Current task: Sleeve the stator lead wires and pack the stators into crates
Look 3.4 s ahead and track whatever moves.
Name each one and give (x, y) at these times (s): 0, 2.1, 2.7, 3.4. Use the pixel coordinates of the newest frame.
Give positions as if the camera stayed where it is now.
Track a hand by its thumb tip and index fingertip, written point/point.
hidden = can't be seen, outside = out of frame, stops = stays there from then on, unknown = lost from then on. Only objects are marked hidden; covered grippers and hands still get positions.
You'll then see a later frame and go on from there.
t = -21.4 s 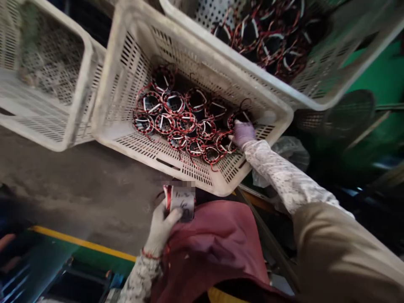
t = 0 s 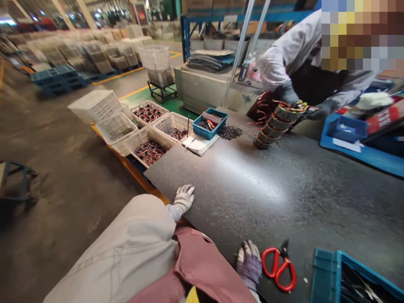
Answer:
red-handled scissors: (280, 264) (280, 264) (275, 252) (281, 251)
left hand: (192, 196)/(194, 188) (124, 204)/(126, 203) (206, 197)/(208, 194) (207, 194)/(207, 192)

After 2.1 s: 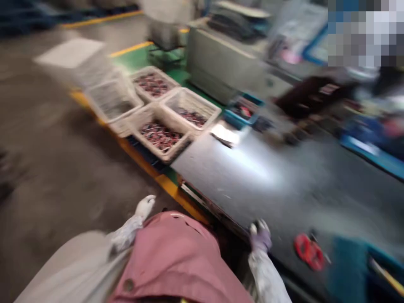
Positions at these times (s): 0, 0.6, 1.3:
red-handled scissors: (309, 250) (310, 243) (314, 242)
left hand: (153, 199)/(153, 198) (244, 194)/(242, 190) (243, 189)/(240, 187)

